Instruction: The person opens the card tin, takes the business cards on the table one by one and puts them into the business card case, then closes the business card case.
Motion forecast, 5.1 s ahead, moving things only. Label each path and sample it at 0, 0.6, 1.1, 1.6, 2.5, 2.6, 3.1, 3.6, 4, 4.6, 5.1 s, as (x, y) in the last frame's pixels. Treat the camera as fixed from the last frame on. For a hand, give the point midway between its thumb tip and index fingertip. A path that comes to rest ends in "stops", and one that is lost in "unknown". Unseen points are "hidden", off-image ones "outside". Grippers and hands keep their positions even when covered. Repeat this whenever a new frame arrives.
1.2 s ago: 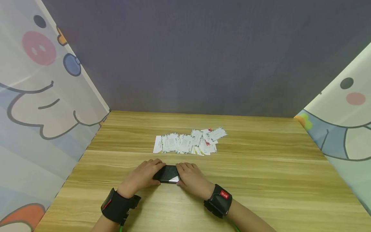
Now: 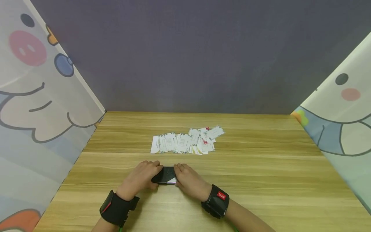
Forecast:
left hand: (156, 182) (157, 181) (156, 174) (154, 163) (153, 175) (153, 175) stops
right hand: (173, 178) (173, 179) (172, 181) (171, 182) (172, 183) (172, 182) (182, 167) (183, 147) (182, 145) (185, 149) (185, 145)

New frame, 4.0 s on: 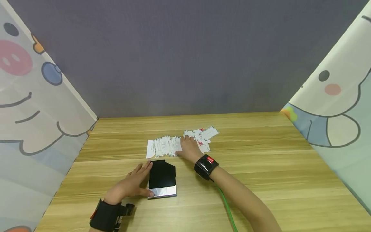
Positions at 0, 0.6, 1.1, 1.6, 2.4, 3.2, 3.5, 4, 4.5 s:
white business card with dark leaf print: (178, 146) (179, 146) (180, 145) (180, 145) (179, 146) (163, 166) (162, 171) (163, 175) (163, 181)
right hand: (178, 148) (181, 152) (180, 147) (183, 150) (182, 144) (167, 163) (165, 168) (165, 172) (164, 179)

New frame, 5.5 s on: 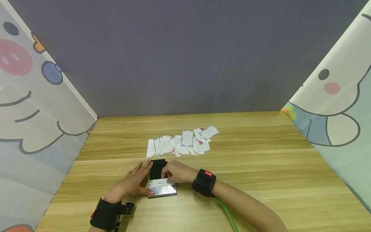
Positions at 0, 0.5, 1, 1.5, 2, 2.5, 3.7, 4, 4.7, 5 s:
white business card with green leafy border: (187, 139) (187, 139) (187, 139) (185, 138) (185, 139) (183, 143) (180, 146) (180, 147) (173, 151) (167, 158)
right hand: (163, 185) (161, 185) (173, 158) (184, 142) (183, 147) (181, 149) (181, 149) (184, 145) (176, 148) (170, 155)

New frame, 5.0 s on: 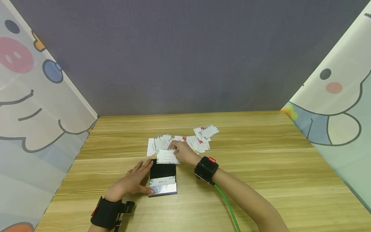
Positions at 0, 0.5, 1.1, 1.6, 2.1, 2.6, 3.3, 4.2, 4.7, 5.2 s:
white business card with green leafy border: (168, 157) (163, 167) (162, 174) (162, 178) (162, 178) (163, 179) stops
right hand: (170, 154) (164, 164) (163, 171) (164, 177) (163, 176) (163, 177) (162, 183) (168, 165) (177, 153) (179, 152)

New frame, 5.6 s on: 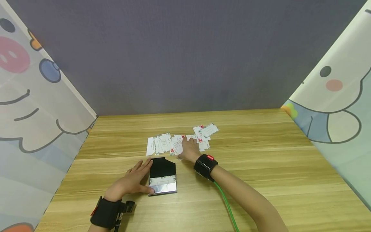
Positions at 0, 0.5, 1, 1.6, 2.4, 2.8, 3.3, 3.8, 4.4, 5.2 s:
white business card with yellow swoosh: (177, 148) (177, 148) (175, 145) (171, 149) (162, 164) (162, 169) (162, 172) (163, 176) (162, 179) (162, 181)
right hand: (180, 150) (180, 151) (181, 145) (176, 148) (165, 163) (165, 167) (165, 170) (165, 175) (165, 179) (164, 183)

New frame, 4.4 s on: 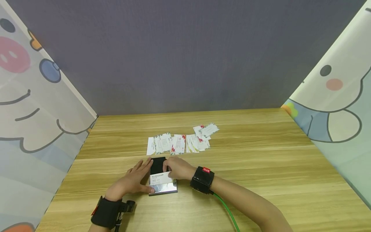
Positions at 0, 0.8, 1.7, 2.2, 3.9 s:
right hand: (165, 178) (165, 183) (167, 170) (176, 150) (176, 150)

